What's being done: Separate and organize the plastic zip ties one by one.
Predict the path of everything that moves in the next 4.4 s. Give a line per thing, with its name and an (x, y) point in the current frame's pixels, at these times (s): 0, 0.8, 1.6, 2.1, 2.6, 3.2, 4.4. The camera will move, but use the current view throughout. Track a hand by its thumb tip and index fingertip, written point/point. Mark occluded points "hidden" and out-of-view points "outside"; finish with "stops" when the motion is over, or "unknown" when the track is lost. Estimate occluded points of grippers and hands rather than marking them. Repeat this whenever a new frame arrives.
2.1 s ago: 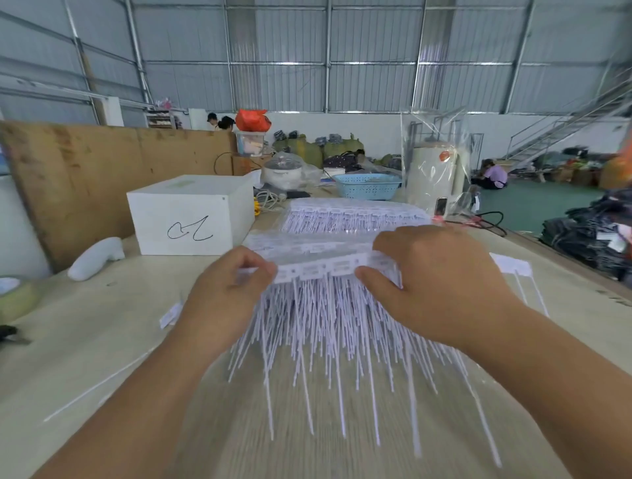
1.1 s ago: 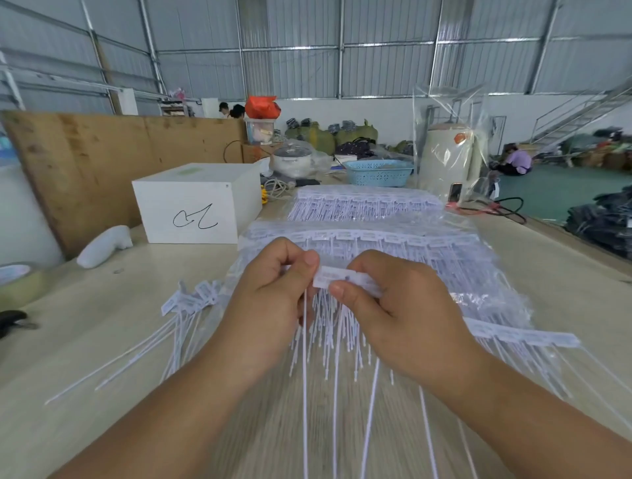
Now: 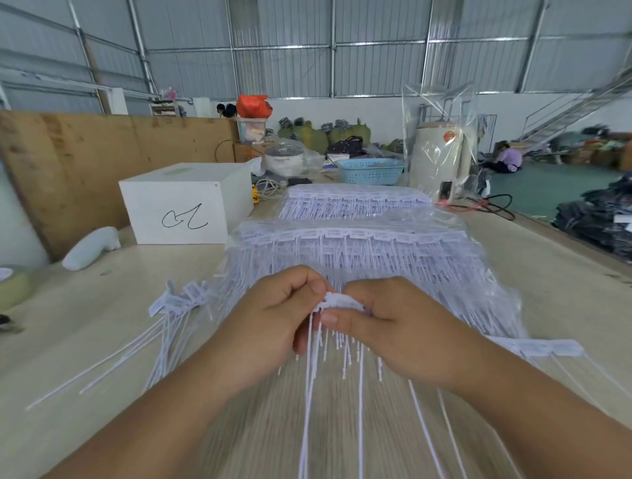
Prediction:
strip of white tag zip ties: (339, 302) (336, 309) (339, 304) (379, 248) (336, 305) (319, 271) (319, 292)
left hand: (323, 284)/(333, 305) (349, 294)/(346, 313) (331, 294)/(330, 297) (277, 252)/(280, 257) (341, 297)/(352, 296) (298, 252)/(308, 253) (321, 276)/(320, 268)
right hand: (319, 311)/(350, 329) (303, 320)/(308, 257) (327, 313)/(355, 329) (363, 245)/(380, 257) (313, 317)/(314, 262) (317, 268)/(340, 285) (326, 304)/(362, 322)

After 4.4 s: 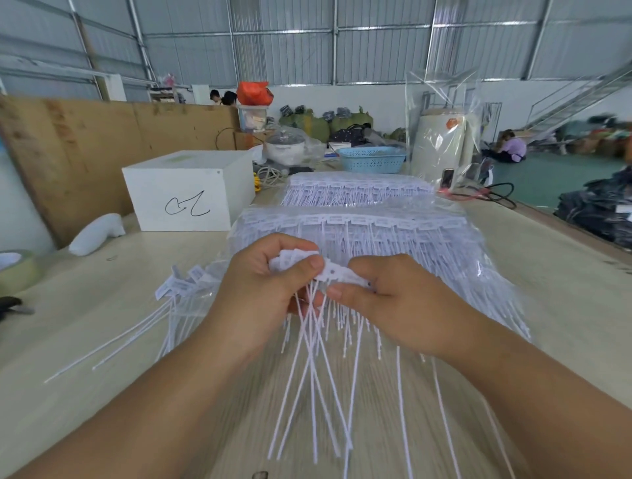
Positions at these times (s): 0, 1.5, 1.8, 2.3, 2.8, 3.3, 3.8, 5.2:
strip of white tag zip ties: (321, 274) (314, 256) (284, 257) (321, 281) (312, 273) (308, 265) (272, 257) (286, 249)
left hand: (323, 258)/(321, 250) (316, 245)/(310, 234) (282, 243)/(280, 235) (337, 285)/(340, 273) (316, 270)/(319, 254) (316, 257)/(310, 252) (273, 242)/(276, 243) (292, 236)/(290, 225)
right hand: (327, 285)/(362, 302) (325, 246)/(364, 282) (358, 227)/(375, 259) (307, 293)/(315, 264) (316, 288)/(328, 262) (318, 277)/(338, 289) (364, 231)/(381, 258) (375, 222)/(389, 247)

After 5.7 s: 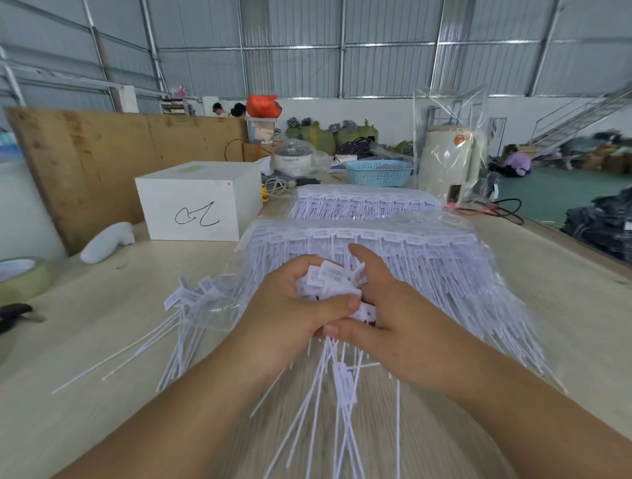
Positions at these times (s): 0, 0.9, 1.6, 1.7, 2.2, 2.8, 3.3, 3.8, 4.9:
strip of white tag zip ties: (332, 294) (314, 295) (303, 295) (289, 280) (327, 281) (347, 274) (346, 267) (367, 262) (354, 292)
left hand: (357, 303)/(349, 276) (325, 287)/(318, 272) (315, 282)/(305, 267) (299, 265)/(290, 252) (330, 272)/(330, 259) (375, 284)/(358, 237) (371, 282)/(337, 239) (394, 378)/(404, 338) (362, 311)/(334, 340)
right hand: (320, 326)/(340, 237) (349, 332)/(371, 333) (356, 329)/(374, 345) (357, 304)/(374, 318) (343, 272)/(347, 292) (330, 290)/(340, 267) (329, 301)/(339, 256) (359, 254)/(372, 231) (353, 259)/(355, 211)

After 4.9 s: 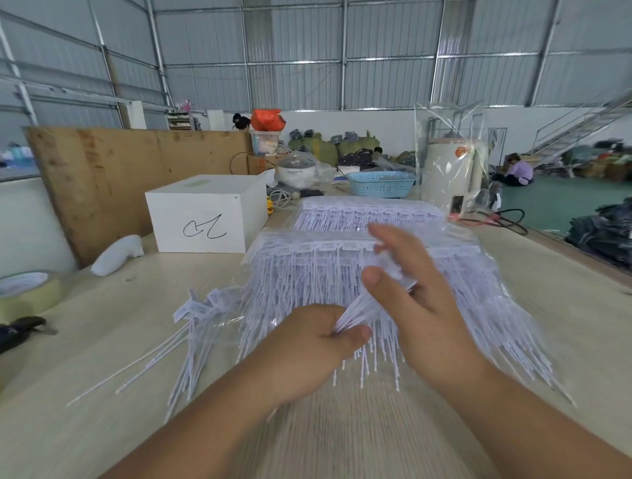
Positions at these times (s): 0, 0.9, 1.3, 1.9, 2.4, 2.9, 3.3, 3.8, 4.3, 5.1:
strip of white tag zip ties: (363, 306) (221, 288) (190, 310) stops
strip of white tag zip ties: hidden hidden hidden hidden hidden hidden (349, 255) (303, 284) (358, 292) (396, 314)
left hand: (369, 324)/(342, 353) (224, 288)/(201, 276) (281, 297)/(283, 307) (292, 288)/(291, 293) (286, 294)/(293, 294) (275, 288)/(286, 287) (285, 290)/(291, 289) (263, 261)/(278, 264) (327, 291)/(335, 266) (368, 294)/(360, 313)
right hand: (362, 274)/(362, 227) (327, 355)/(338, 371) (327, 351)/(318, 350) (306, 286)/(312, 276) (303, 298)/(310, 285) (321, 284)/(320, 291) (309, 274)/(311, 245) (300, 281)/(310, 285) (356, 303)/(388, 308) (388, 336)/(399, 339)

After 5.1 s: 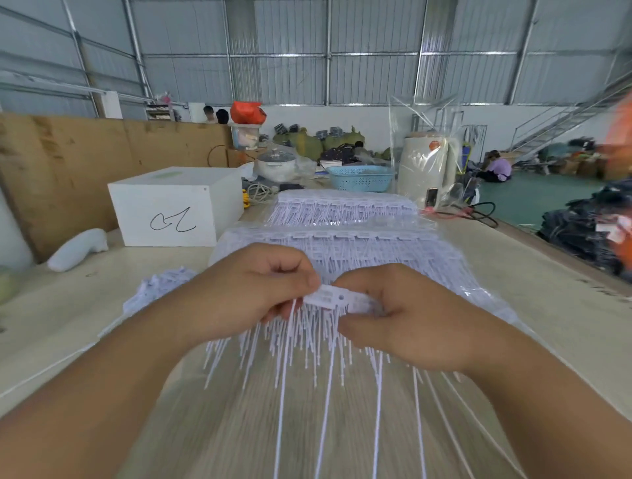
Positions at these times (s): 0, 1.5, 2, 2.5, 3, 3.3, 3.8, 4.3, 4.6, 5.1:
strip of white tag zip ties: (348, 301) (336, 314) (324, 279) (320, 268) (313, 295) (319, 289) (355, 259) (318, 307) (308, 282) (276, 270)
left hand: (319, 282)/(311, 300) (323, 293)/(322, 314) (301, 259)/(325, 281) (276, 260)/(288, 279) (314, 267)/(325, 290) (304, 271)/(314, 287) (271, 262)/(270, 269) (321, 300)/(318, 303) (300, 274)/(301, 275) (271, 256)/(271, 262)
right hand: (339, 323)/(350, 326) (303, 329)/(304, 281) (329, 253)/(351, 295) (320, 245)/(329, 272) (313, 267)/(301, 271) (315, 305)/(347, 323) (338, 268)/(361, 288) (300, 325)/(303, 299) (320, 288)/(340, 311) (332, 241)/(345, 280)

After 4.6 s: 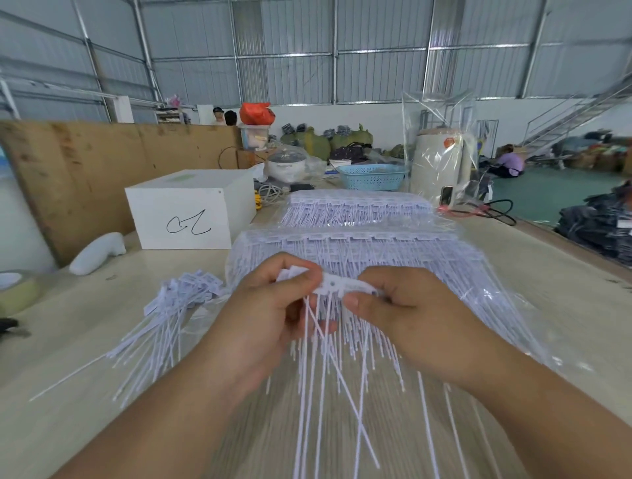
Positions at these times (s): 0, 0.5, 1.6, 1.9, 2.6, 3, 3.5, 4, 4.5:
strip of white tag zip ties: (332, 287) (299, 275) (307, 277) (332, 298) (322, 296) (320, 299) (315, 278) (322, 296) (312, 295)
left hand: (324, 279)/(326, 280) (292, 260)/(293, 266) (302, 265)/(308, 257) (340, 287)/(347, 278) (329, 290)/(325, 272) (338, 311)/(326, 278) (325, 276)/(312, 251) (341, 295)/(335, 273) (322, 294)/(309, 261)
right hand: (344, 293)/(365, 317) (357, 245)/(371, 285) (401, 229)/(412, 266) (331, 310)/(330, 279) (335, 310)/(366, 331) (334, 315)/(363, 335) (332, 277)/(340, 309) (319, 309)/(325, 247) (332, 308)/(367, 331)

